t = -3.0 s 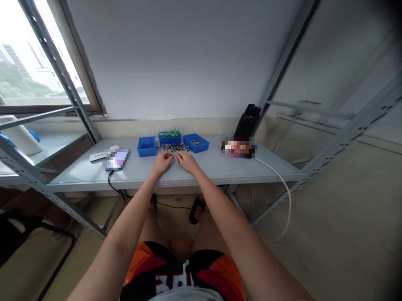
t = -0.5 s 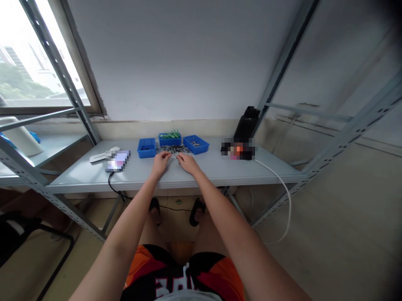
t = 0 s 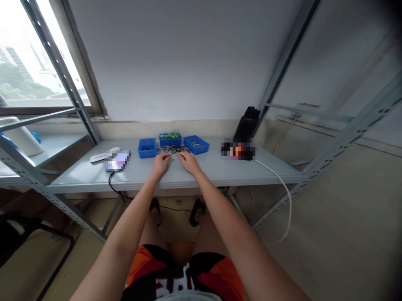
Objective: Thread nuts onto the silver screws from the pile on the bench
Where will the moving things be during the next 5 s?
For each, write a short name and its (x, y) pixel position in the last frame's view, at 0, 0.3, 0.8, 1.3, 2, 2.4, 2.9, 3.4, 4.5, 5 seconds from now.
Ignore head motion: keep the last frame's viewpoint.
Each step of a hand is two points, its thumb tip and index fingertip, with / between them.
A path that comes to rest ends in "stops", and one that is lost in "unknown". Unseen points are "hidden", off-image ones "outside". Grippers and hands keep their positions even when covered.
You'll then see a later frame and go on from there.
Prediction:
right hand: (178, 155)/(175, 157) (179, 154)/(176, 157) (177, 160)/(174, 161) (177, 161)/(173, 162) (189, 150)/(191, 143) (190, 150)/(196, 142) (175, 161)/(174, 157) (174, 160)/(175, 160) (180, 158)/(178, 159) (178, 157)/(176, 159)

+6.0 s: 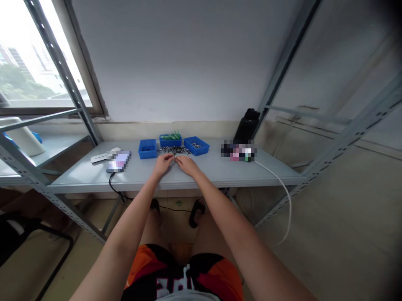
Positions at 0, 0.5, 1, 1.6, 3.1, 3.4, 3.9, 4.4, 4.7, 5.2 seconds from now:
right hand: (176, 160)/(175, 163) (177, 157)/(176, 158) (176, 160)/(176, 160) (177, 157)/(176, 158) (176, 158)/(176, 160) (177, 159)/(176, 160) (176, 161)/(174, 162) (177, 158)/(176, 156) (179, 157)/(177, 158) (181, 156)/(178, 155)

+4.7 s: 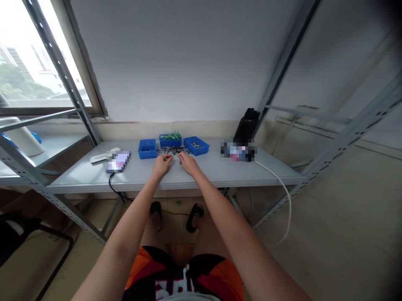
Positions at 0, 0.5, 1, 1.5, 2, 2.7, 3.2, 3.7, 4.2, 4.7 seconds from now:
right hand: (179, 157)/(177, 158) (181, 156)/(177, 155) (182, 160)/(176, 161) (181, 162)/(175, 163) (181, 161)/(174, 162) (190, 154)/(191, 146) (190, 154)/(194, 144) (190, 154)/(194, 143) (192, 154)/(194, 145) (190, 156)/(191, 148)

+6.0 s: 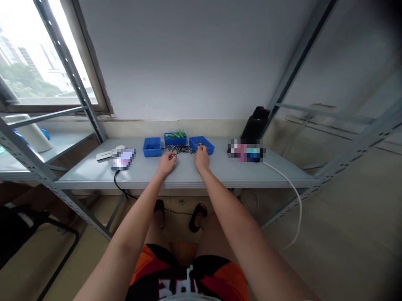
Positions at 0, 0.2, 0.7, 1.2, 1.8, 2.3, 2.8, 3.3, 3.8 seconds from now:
right hand: (198, 152)/(195, 147) (198, 152)/(194, 148) (195, 152)/(193, 148) (178, 158)/(178, 158) (184, 156)/(180, 155) (181, 156)/(177, 154) (180, 158)/(177, 157) (177, 158)/(176, 162) (178, 156)/(178, 161)

